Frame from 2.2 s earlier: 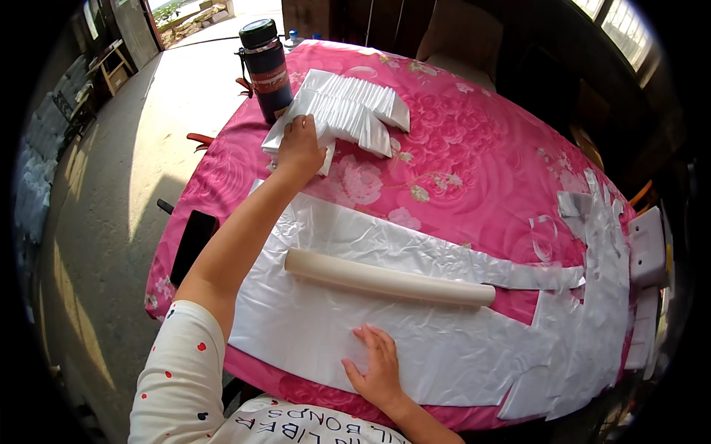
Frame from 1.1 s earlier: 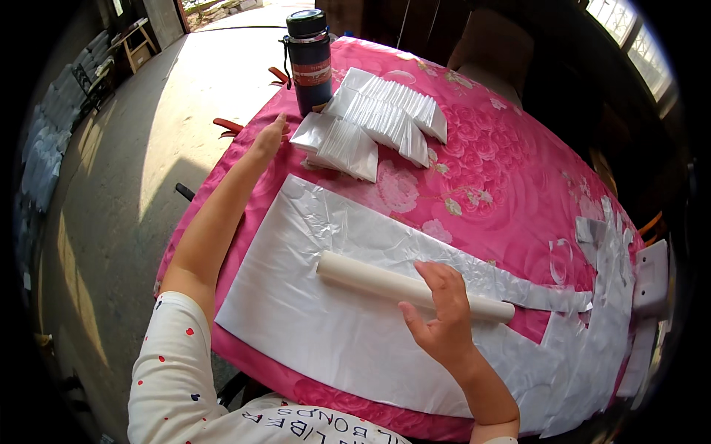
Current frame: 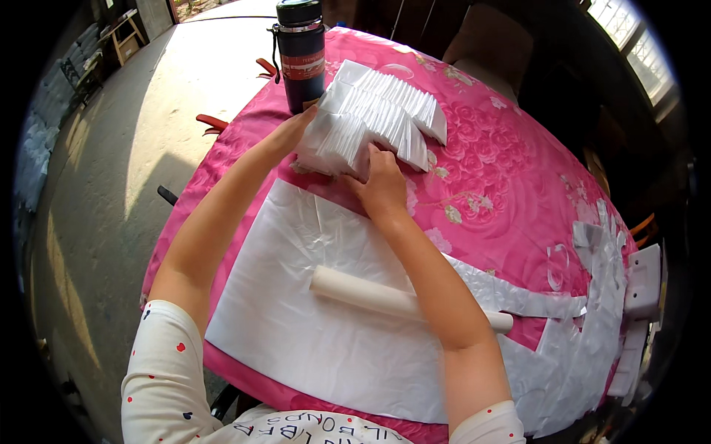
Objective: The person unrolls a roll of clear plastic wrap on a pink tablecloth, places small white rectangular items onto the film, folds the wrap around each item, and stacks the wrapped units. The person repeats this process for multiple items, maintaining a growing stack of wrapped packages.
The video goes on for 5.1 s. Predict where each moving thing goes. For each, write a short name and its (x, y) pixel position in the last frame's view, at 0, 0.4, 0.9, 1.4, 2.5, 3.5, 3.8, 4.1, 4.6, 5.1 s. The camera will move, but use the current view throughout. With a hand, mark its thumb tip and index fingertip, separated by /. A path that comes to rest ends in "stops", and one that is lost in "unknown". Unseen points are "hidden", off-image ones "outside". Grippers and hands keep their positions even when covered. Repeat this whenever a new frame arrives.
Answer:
white plastic tube: (409, 305) (409, 305) (409, 305) (442, 317) (460, 391) (455, 385) (459, 392) stops
thin white plastic bag: (367, 327) (367, 327) (367, 327) (367, 327) (437, 354) (390, 325) (391, 325) (390, 316) (407, 348) (374, 300)
left hand: (315, 106)/(321, 115) (303, 104)/(316, 115) (287, 102)/(303, 117) (354, 349)/(374, 313) (451, 434)/(470, 403) (417, 383)/(441, 364) (429, 389)/(447, 360) (427, 388)/(443, 358) (430, 389)/(445, 360) (438, 385)/(452, 359)
right hand: (349, 174)/(369, 148) (398, 174)/(399, 169) (412, 232)/(415, 217) (449, 385)/(466, 360) (510, 397)/(518, 400) (408, 434)/(420, 431) (421, 434)/(425, 432) (498, 298)/(473, 303) (615, 307)/(615, 284) (303, 318)/(306, 286)

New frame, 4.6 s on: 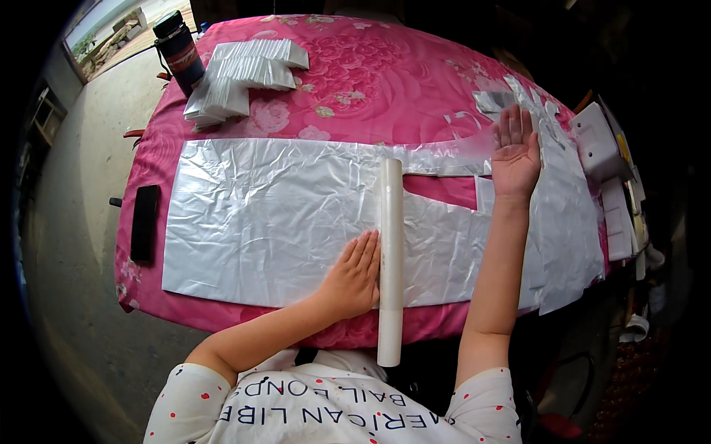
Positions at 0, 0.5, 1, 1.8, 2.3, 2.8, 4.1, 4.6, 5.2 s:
white plastic tube: (391, 261) (391, 261) (389, 260) (243, 242) (190, 230) (229, 221) (263, 302) (274, 317) (297, 294)
thin white plastic bag: (306, 220) (299, 218) (289, 218) (235, 225) (205, 211) (245, 192) (273, 277) (342, 233) (339, 232)
left hand: (376, 279)/(377, 243) (383, 272)/(384, 240) (367, 160)/(378, 172) (177, 287)/(182, 275) (209, 324)/(184, 306) (211, 329)/(251, 308) (227, 338)/(261, 360) (224, 372)/(246, 380) (258, 309)/(258, 283)
right hand: (533, 129)/(519, 108) (232, 242)/(228, 215) (399, 254)/(399, 229) (273, 263)/(256, 243) (178, 234)/(169, 198) (205, 195)/(218, 177) (312, 211)/(317, 214) (397, 161)/(399, 167) (374, 159)/(378, 165)

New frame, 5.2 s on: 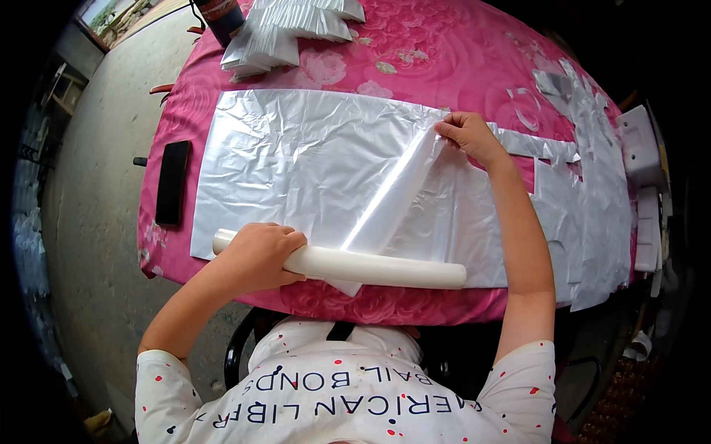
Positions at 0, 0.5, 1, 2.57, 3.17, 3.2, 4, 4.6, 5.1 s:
white plastic tube: (342, 265) (367, 238) (398, 217) (391, 132) stops
thin white plastic bag: (391, 200) (389, 193) (378, 194) (372, 221) (373, 223) (373, 223) (380, 200) (383, 203) (372, 244)
left hand: (299, 282)/(301, 252) (361, 321)/(381, 274) (372, 328)/(385, 283) (344, 318)/(356, 310) (355, 311)/(364, 222) (357, 309)/(363, 218) (372, 267)/(378, 218) (360, 245)/(364, 235) (347, 277)/(369, 255)
right hand: (435, 125)/(437, 132) (439, 102)/(443, 92) (414, 239)/(400, 211) (393, 262)/(371, 246) (391, 250)/(380, 238) (391, 248)/(381, 236) (389, 226)/(394, 197) (406, 213)/(390, 198) (391, 265)/(381, 253)

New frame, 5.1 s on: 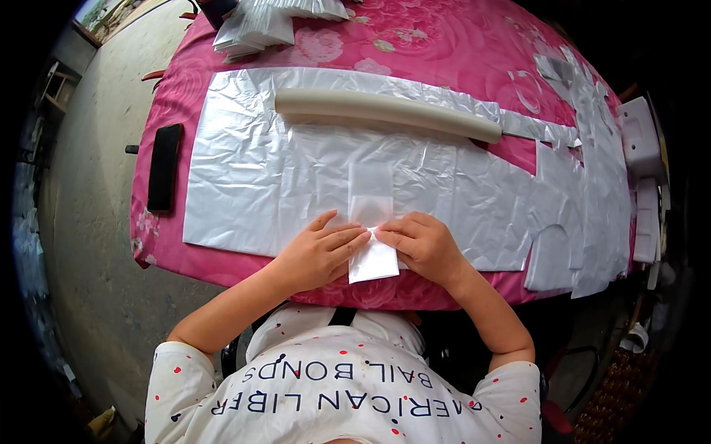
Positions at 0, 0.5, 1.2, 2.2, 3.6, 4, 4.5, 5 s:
white plastic tube: (390, 110) (390, 110) (390, 110) (390, 110) (391, 118) (412, 190) (441, 204) (457, 210)
thin white plastic bag: (372, 224) (371, 195) (379, 195) (311, 255) (424, 59) stops
thin white plastic bag: (333, 166) (333, 166) (333, 166) (333, 166) (333, 166) (333, 166) (438, 175) (445, 177)
left hand: (346, 259)/(369, 236) (354, 206)/(339, 166) (398, 239)/(374, 169) (274, 301)/(288, 298) (310, 281)/(314, 257) (403, 247)/(409, 179) (443, 269)/(457, 207) (465, 267)/(476, 211)
right hand: (392, 247)/(381, 235) (386, 201)/(392, 218) (383, 200)/(393, 216) (283, 276)/(287, 226) (426, 134)/(434, 108) (433, 248)/(442, 211) (568, 235)/(572, 228) (521, 235)/(531, 242)

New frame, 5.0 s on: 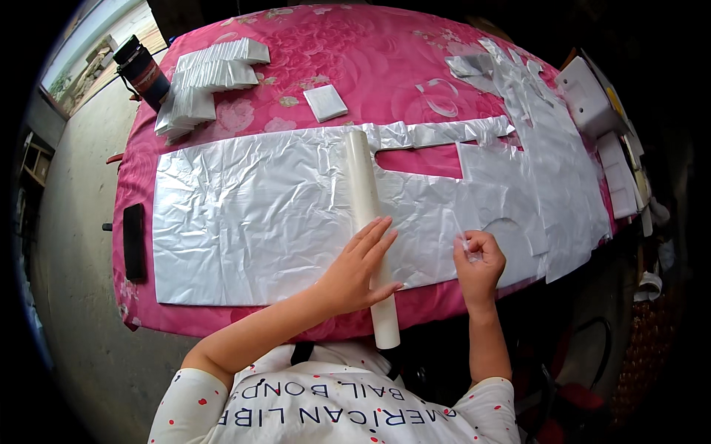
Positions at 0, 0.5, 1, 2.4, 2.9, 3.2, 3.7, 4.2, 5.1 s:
white plastic tube: (370, 235) (372, 238) (376, 242) (368, 240) (368, 240) (363, 243) (351, 245) (205, 250) (215, 235)
thin white plastic bag: (333, 211) (295, 223) (283, 218) (280, 210) (275, 210) (262, 214) (246, 212) (190, 232) (211, 204)
left hand: (398, 286)/(395, 232) (203, 239)/(205, 236) (342, 249)/(345, 210) (357, 261)/(353, 222) (361, 249)/(362, 216) (322, 149)/(341, 154) (285, 149)/(298, 148) (161, 305)/(168, 289) (209, 348)/(242, 314)
right hand: (457, 241)/(468, 245) (382, 315)/(407, 303) (376, 327)/(391, 320) (410, 75)/(391, 55) (187, 270)/(178, 229) (320, 253)/(317, 211) (332, 269)/(320, 230) (204, 268)/(194, 244) (181, 223)/(194, 205)

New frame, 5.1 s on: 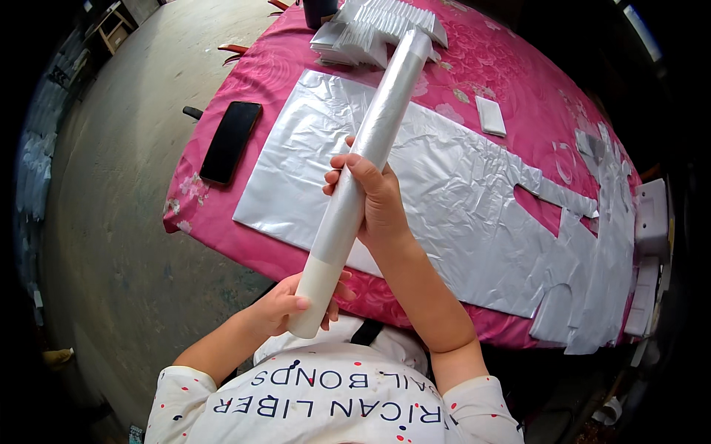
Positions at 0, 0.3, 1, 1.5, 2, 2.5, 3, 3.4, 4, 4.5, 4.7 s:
white plastic tube: (358, 183) (386, 203) (334, 260) (336, 265) (342, 286) (386, 258) (420, 238) (468, 223) (421, 250) (457, 159) (457, 159)
thin white plastic bag: (370, 150) (409, 171) (358, 239) (364, 241) (460, 213) (428, 208) (433, 204) (422, 217) (423, 217) (419, 234) (418, 234)
left hand: (311, 303)/(344, 275) (341, 317)/(365, 296) (314, 295)/(313, 304) (313, 310)/(314, 304) (300, 327)/(302, 313) (357, 267)/(369, 241) (387, 318)/(407, 266) (391, 327)/(411, 278) (392, 332)/(422, 300) (376, 321)/(398, 305) (377, 313)/(390, 304)
right hand: (352, 155)/(349, 141) (388, 179)/(384, 159) (459, 166)/(454, 163) (424, 182)/(421, 189) (528, 175)/(525, 179) (484, 153)/(480, 157) (496, 147)/(498, 142) (471, 246)/(481, 213) (432, 264)/(422, 238) (442, 230)/(433, 208) (434, 269)/(419, 249)

